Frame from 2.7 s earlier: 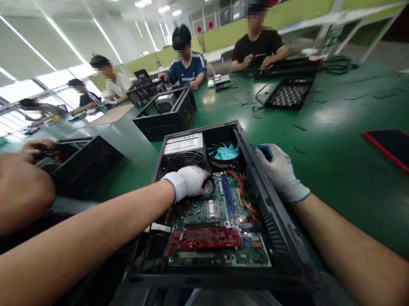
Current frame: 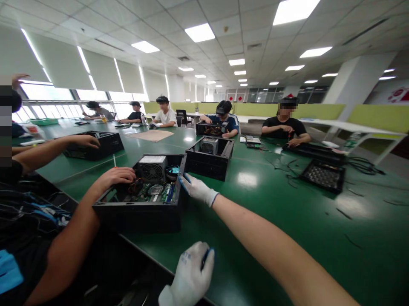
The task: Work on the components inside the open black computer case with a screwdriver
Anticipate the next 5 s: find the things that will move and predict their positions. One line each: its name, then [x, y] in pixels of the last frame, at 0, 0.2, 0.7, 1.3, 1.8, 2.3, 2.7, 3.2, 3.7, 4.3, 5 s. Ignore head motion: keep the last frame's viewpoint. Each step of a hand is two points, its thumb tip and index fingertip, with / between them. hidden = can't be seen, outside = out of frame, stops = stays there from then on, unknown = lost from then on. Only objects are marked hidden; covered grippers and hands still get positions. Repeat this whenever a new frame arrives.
black computer case with red graphics card and cyan fan: [146, 194] [128, 173] stops
black computer case with dark motherboard: [210, 156] [210, 156] [210, 161] [239, 208] [273, 256] [283, 261] [283, 262] [281, 261] [284, 263] [276, 261] [256, 267]
round black CPU cooler fan: hidden hidden hidden [248, 232] [248, 232] [248, 232] [248, 229] [277, 226] [273, 217] hidden hidden
left hand: [208, 251]/[211, 249] [208, 249]/[210, 255] [207, 248]/[209, 253] [216, 253]/[216, 258] [270, 305]/outside [266, 299]/outside [265, 300]/outside [265, 301]/outside [265, 299]/outside [261, 270]/[269, 268] [239, 241]/[246, 226]
right hand: [180, 178]/[181, 172] [195, 168]/[200, 159] [213, 164]/[216, 159] [263, 250]/[275, 249] outside [266, 255]/[260, 236] [257, 241]/[256, 242] [284, 238]/[282, 235] [273, 217]/[274, 215] [287, 216]/[287, 215] [291, 220]/[288, 214]

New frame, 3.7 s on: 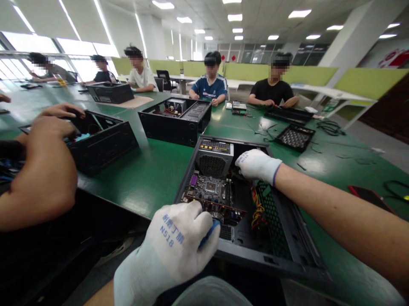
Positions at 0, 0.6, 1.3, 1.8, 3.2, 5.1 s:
black computer case with dark motherboard: [242, 202] [246, 202] [237, 206] [235, 208] [230, 207] [146, 176]
left hand: [213, 224]/[203, 235] [214, 205]/[221, 204] [210, 193]/[219, 181] [211, 189]/[216, 183] [216, 189]/[216, 180] unknown
right hand: [241, 171]/[242, 170] [248, 166]/[250, 167] [250, 169]/[251, 166] [249, 170]/[250, 166] [250, 170]/[251, 167] [178, 147]/[182, 137]

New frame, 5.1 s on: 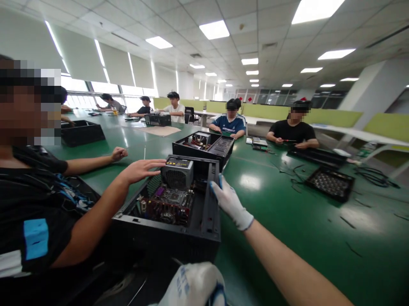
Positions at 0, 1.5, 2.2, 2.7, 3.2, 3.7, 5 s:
black computer case with dark motherboard: [173, 204] [131, 162] stops
large black computer case with orange cables: [203, 149] [203, 153] [217, 173] [248, 208] [284, 251] [286, 261] [282, 259]
square CPU fan with metal heatsink: hidden hidden hidden [247, 216] [247, 216] [247, 216] [237, 216]
right hand: [211, 182]/[213, 172] [208, 156]/[209, 151] [230, 185]/[230, 178] [287, 260]/[275, 240] unknown

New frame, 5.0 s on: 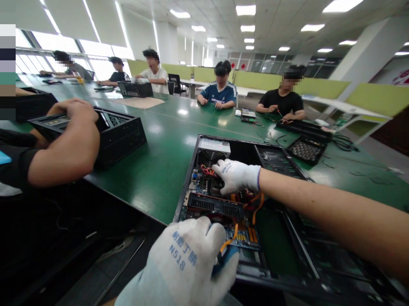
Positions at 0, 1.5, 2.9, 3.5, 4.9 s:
large black computer case with orange cables: [252, 212] [260, 214] [256, 212] [256, 212] [262, 215]
square CPU fan with metal heatsink: [217, 182] [241, 167] stops
left hand: [228, 248]/[216, 250] [225, 244]/[217, 250] [224, 248]/[215, 251] [225, 249]/[215, 250] [230, 236]/[231, 224]
right hand: [221, 192]/[215, 173] [233, 170]/[240, 163] [229, 162]/[239, 157] [230, 164]/[238, 158] [289, 174]/[281, 167]

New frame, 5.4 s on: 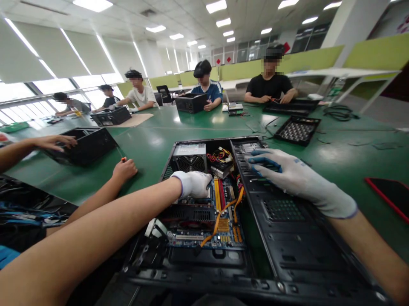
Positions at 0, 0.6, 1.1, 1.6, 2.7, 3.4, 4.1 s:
left hand: [209, 194]/[209, 184] [205, 199]/[209, 189] [204, 198]/[205, 189] [204, 198]/[206, 189] [205, 198]/[206, 188] [204, 199]/[206, 188] [217, 181]/[210, 181]
right hand: [254, 168]/[249, 160] [255, 168]/[249, 163] [254, 170]/[249, 164] [254, 170]/[249, 163] [254, 169]/[249, 163] [254, 170]/[249, 164] [281, 169]/[278, 154]

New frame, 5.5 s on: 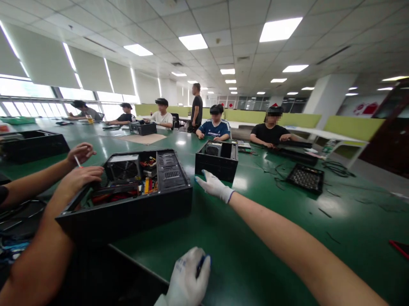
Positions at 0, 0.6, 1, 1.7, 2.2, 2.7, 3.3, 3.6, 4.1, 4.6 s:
black computer case with green-logo fan: [217, 160] [215, 160] [220, 170] [258, 223] [277, 253] [284, 256] stops
left hand: [205, 259]/[208, 254] [205, 259]/[205, 260] [205, 255]/[205, 262] [240, 256]/[236, 257] outside [272, 304]/outside stops
right hand: [197, 176]/[204, 168] [221, 164]/[223, 159] [221, 173]/[228, 171] [285, 280]/[290, 276] outside [271, 258]/[265, 246] [267, 263]/[258, 257] [266, 263]/[263, 261] [269, 259]/[273, 262] [275, 261]/[277, 264]

